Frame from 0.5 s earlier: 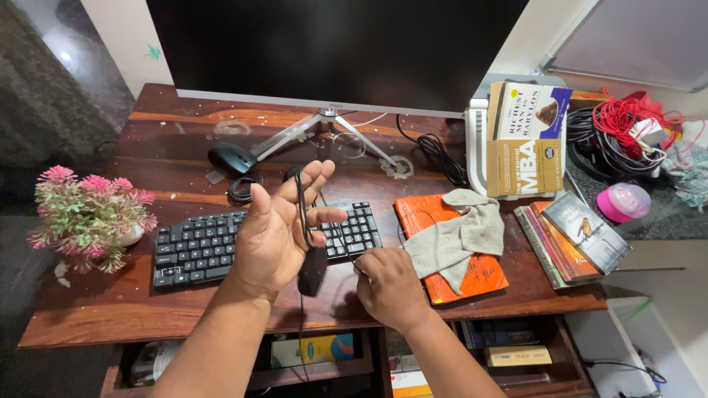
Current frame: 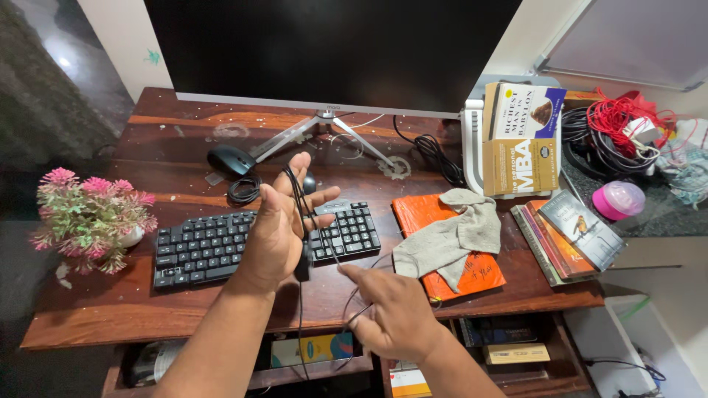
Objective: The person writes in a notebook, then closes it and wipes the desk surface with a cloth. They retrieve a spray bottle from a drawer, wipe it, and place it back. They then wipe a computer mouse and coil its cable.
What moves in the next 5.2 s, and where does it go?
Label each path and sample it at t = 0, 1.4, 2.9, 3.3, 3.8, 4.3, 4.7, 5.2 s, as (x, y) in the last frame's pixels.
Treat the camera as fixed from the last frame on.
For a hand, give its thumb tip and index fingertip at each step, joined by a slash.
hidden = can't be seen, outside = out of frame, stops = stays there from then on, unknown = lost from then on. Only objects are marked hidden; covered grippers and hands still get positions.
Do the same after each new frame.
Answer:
black wired mouse with cable: (304, 254) (353, 225) (381, 269) (378, 285) (381, 291) (366, 278) (343, 262) (384, 286)
left hand: (259, 189)/(307, 157) (353, 244)/(366, 202) (378, 283)/(370, 286) (371, 302)/(387, 306) (376, 305)/(395, 306) (367, 269)/(384, 275) (330, 233)/(361, 211) (380, 302)/(392, 304)
right hand: (355, 316)/(345, 270) (367, 302)/(359, 281) (373, 289)/(384, 284) (392, 266)/(384, 262) (408, 246)/(402, 243) (373, 288)/(362, 278) (361, 319)/(351, 299) (395, 286)/(402, 276)

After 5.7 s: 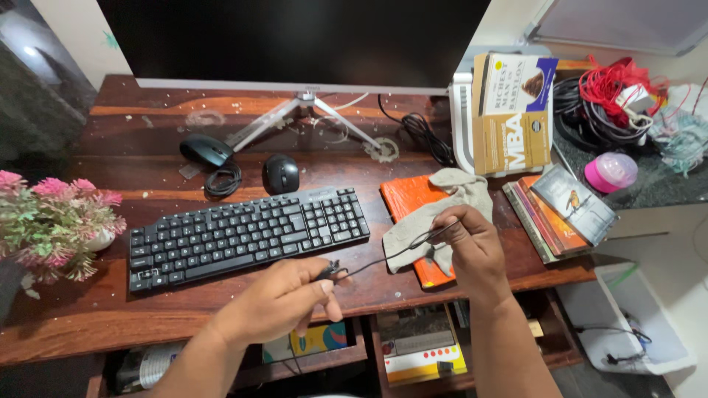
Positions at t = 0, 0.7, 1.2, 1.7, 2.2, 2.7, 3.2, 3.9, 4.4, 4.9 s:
black wired mouse with cable: (332, 272) (303, 246) (295, 302) (278, 305) (334, 274) (342, 349) (323, 285) (362, 323) (368, 327) (376, 329)
left hand: (330, 286)/(348, 290) (305, 255)/(323, 259) (311, 258)/(327, 262) (295, 248)/(309, 260) (334, 265)/(344, 283) (337, 290)/(360, 300) (325, 252)/(341, 228) (369, 345)/(370, 350) (355, 323)/(365, 340) (367, 324)/(375, 340)
right hand: (444, 222)/(435, 226) (444, 271)/(434, 266) (419, 266)/(422, 260) (436, 246)/(436, 237) (367, 278)/(359, 254) (364, 259)/(363, 262) (336, 340)/(335, 323) (370, 320)/(365, 302) (364, 323)/(353, 312) (387, 289)/(382, 287)

